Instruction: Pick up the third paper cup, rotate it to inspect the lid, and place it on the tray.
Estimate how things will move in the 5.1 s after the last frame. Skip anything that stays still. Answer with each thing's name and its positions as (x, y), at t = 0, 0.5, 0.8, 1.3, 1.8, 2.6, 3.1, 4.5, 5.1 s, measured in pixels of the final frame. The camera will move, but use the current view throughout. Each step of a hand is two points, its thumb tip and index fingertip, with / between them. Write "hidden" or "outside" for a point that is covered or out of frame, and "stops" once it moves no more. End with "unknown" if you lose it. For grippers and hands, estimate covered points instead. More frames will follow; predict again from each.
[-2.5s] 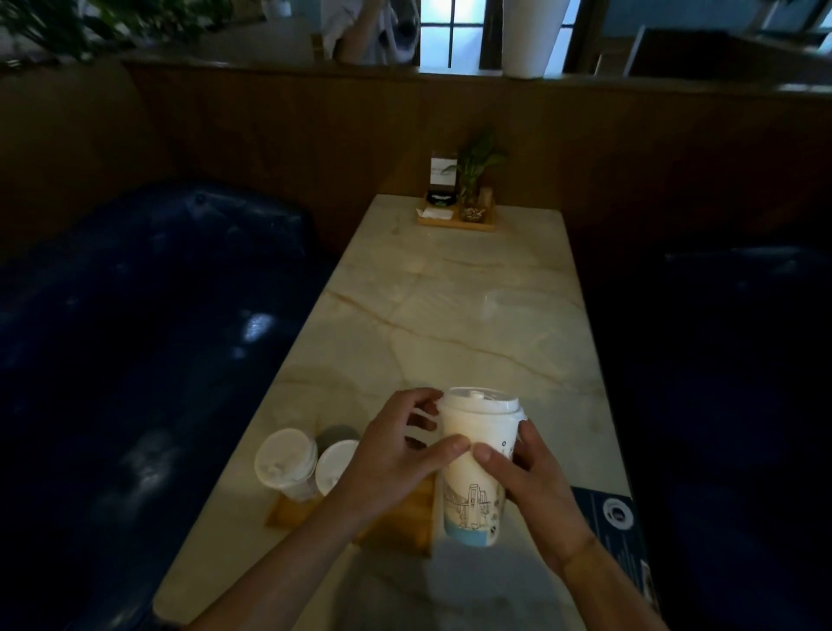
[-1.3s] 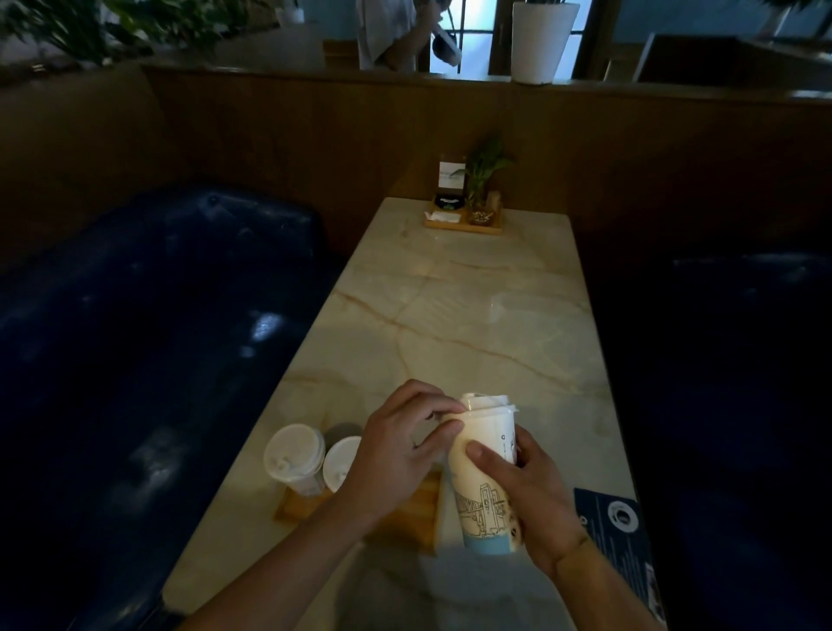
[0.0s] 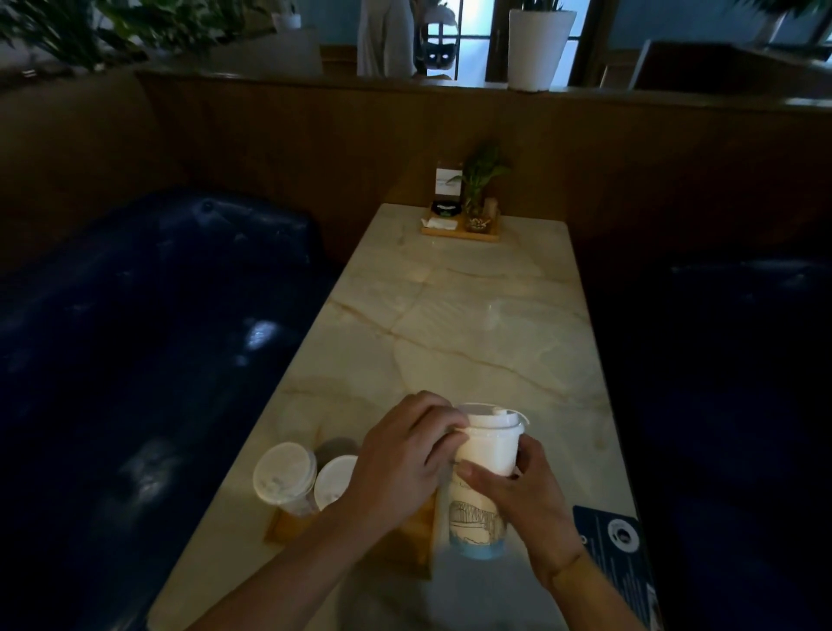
white lidded paper cup: (484, 479) (495, 474) (497, 478) (489, 466) (490, 472) (496, 459) (500, 467) (499, 481) (500, 496)
left hand: (461, 431)/(461, 424) (462, 416)/(462, 405) (456, 417)/(455, 406) (475, 420)/(472, 410) (470, 417)/(468, 406) (478, 426)/(475, 414) (479, 424)/(479, 411) (482, 425)/(489, 412) (474, 428)/(478, 417)
right hand: (456, 471)/(489, 436) (493, 454)/(481, 434) (507, 447)/(471, 446) (460, 463)/(483, 425) (472, 474)/(477, 438) (470, 461)/(485, 429) (479, 478)/(504, 422) (488, 486)/(484, 434) (502, 495)/(478, 452)

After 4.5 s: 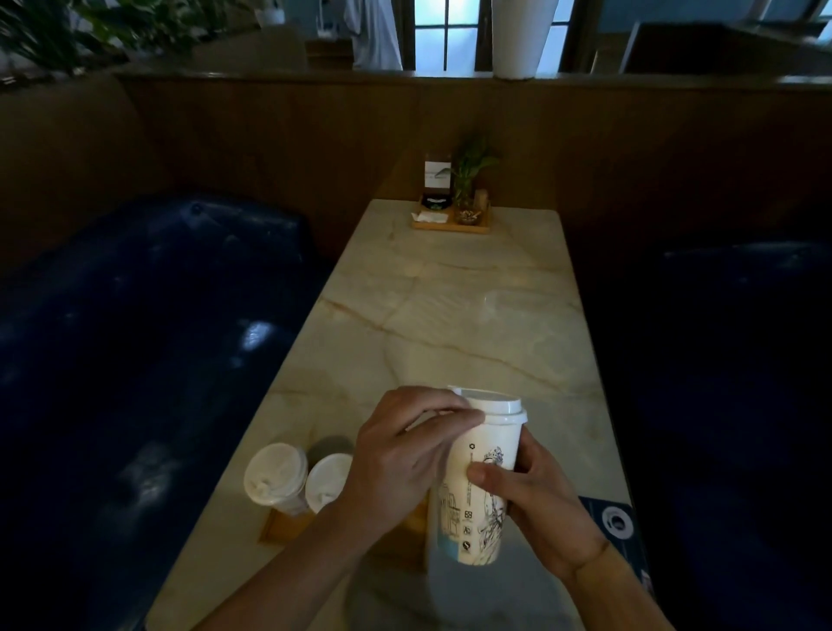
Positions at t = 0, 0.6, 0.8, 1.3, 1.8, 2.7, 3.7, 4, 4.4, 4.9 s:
white lidded paper cup: (480, 475) (481, 489) (483, 489) (473, 475) (482, 490) (478, 506) (458, 515) (439, 525) (416, 507) (404, 499)
left hand: (459, 420)/(468, 406) (452, 423)/(456, 412) (451, 423)/(453, 413) (457, 426)/(457, 414) (464, 421)/(465, 406) (462, 428)/(465, 427) (437, 530)/(426, 482) (420, 575)/(406, 515) (413, 548)/(393, 498) (398, 540)/(380, 504)
right hand: (469, 480)/(467, 428) (483, 489)/(461, 446) (480, 490)/(460, 446) (452, 472)/(471, 433) (472, 482)/(472, 442) (464, 492)/(470, 454) (449, 544)/(461, 487) (430, 580)/(445, 510) (403, 548)/(425, 484) (394, 527)/(414, 473)

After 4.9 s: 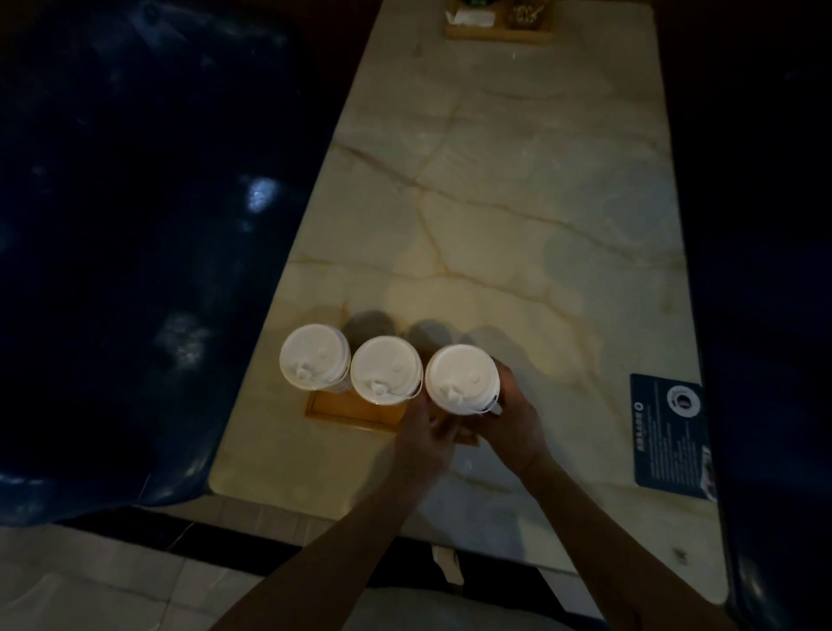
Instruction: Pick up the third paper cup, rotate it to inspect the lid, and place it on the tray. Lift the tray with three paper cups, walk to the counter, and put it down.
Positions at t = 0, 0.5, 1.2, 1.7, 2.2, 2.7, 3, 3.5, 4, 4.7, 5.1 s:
white lidded paper cup: (462, 385) (461, 388) (458, 388) (457, 388) (456, 391) (456, 390) (456, 390) (456, 390) (461, 388) (482, 419) (570, 523)
white lidded paper cup: (316, 359) (316, 359) (316, 359) (316, 359) (316, 359) (316, 359) (316, 359) (316, 359) (318, 358) (333, 359) (407, 394)
white lidded paper cup: (386, 371) (386, 371) (386, 371) (386, 371) (386, 371) (386, 371) (386, 371) (386, 371) (386, 372) (402, 388) (483, 457)
rectangular wooden tray: (383, 409) (383, 409) (383, 409) (383, 409) (383, 409) (383, 409) (383, 409) (380, 410) (387, 408) (396, 425) (455, 486)
left hand: (453, 421)/(431, 386) (454, 423)/(433, 385) (451, 421)/(433, 388) (460, 415)/(440, 381) (438, 436)/(438, 403) (346, 469)/(345, 454) (291, 424)/(298, 399) (318, 392)/(315, 376) (311, 392)/(310, 376) (323, 387)/(327, 379) (384, 412)/(385, 406)
right hand: (452, 413)/(475, 360) (449, 425)/(474, 362) (443, 427)/(471, 363) (439, 432)/(463, 372) (453, 431)/(466, 397) (500, 460)/(503, 430) (496, 446)/(514, 412) (471, 441)/(477, 420) (472, 424)/(484, 422) (500, 461)/(506, 458) (555, 555)/(576, 547)

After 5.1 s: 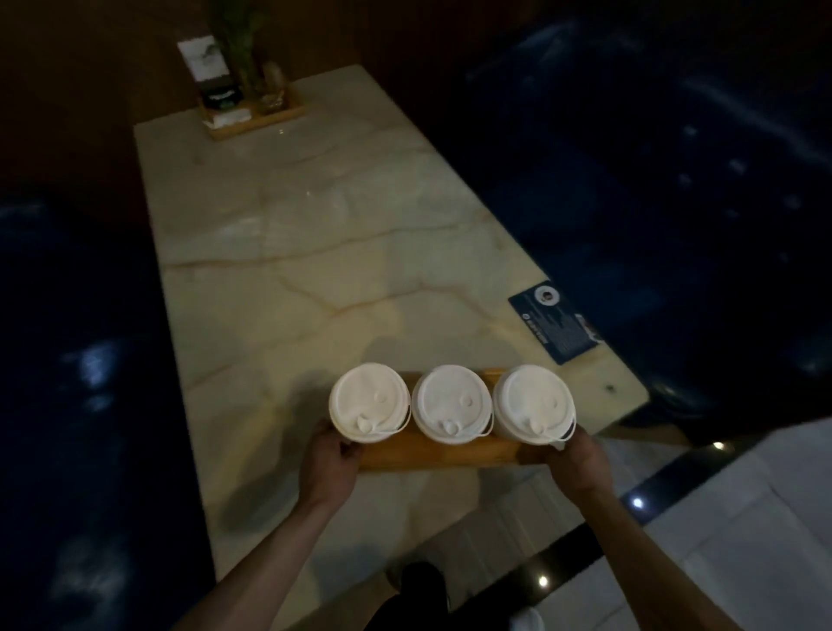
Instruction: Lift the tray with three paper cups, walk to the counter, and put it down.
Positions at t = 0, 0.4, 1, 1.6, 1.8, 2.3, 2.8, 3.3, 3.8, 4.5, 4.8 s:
white lidded paper cup: (533, 406) (703, 477) outside outside outside hidden hidden hidden hidden hidden hidden
white lidded paper cup: (369, 403) (524, 419) outside outside outside outside hidden hidden hidden hidden hidden
white lidded paper cup: (452, 405) (609, 447) outside outside outside hidden hidden hidden hidden hidden hidden
rectangular wooden tray: (449, 446) (588, 490) outside outside outside outside hidden hidden hidden hidden hidden
left hand: (360, 444)/(357, 439) (480, 448)/(483, 430) (825, 617)/(831, 590) outside outside outside unknown
right hand: (543, 444)/(552, 430) (699, 521)/(699, 505) outside outside outside outside unknown

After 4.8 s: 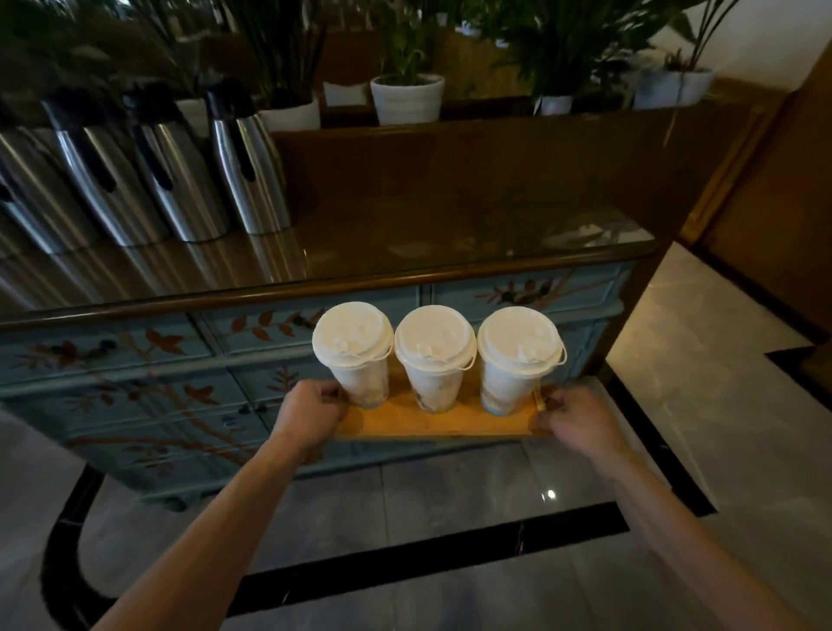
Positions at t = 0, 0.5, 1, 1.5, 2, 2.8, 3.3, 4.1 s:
white lidded paper cup: (516, 359) (527, 271) (493, 227) (472, 205) (472, 193) (473, 191) (473, 189) (463, 176)
white lidded paper cup: (355, 353) (386, 268) (375, 230) (369, 209) (376, 197) (378, 194) (378, 192) (378, 178)
white lidded paper cup: (435, 356) (457, 272) (437, 232) (423, 210) (427, 198) (428, 196) (428, 194) (422, 180)
rectangular wooden tray: (438, 412) (459, 322) (439, 272) (427, 245) (431, 230) (433, 225) (432, 223) (426, 209)
left hand: (340, 404)/(354, 402) (373, 317)/(382, 311) (365, 272)/(374, 265) (358, 245)/(364, 246) (366, 233)/(372, 231) (381, 226)/(371, 217) (383, 236)/(366, 217) (381, 219)/(368, 205)
right hand: (537, 418)/(540, 419) (542, 316)/(537, 316) (505, 265)/(504, 261) (486, 241)/(487, 237) (487, 225)/(487, 221) (480, 220)/(482, 214) (475, 224)/(482, 209) (467, 211)/(471, 207)

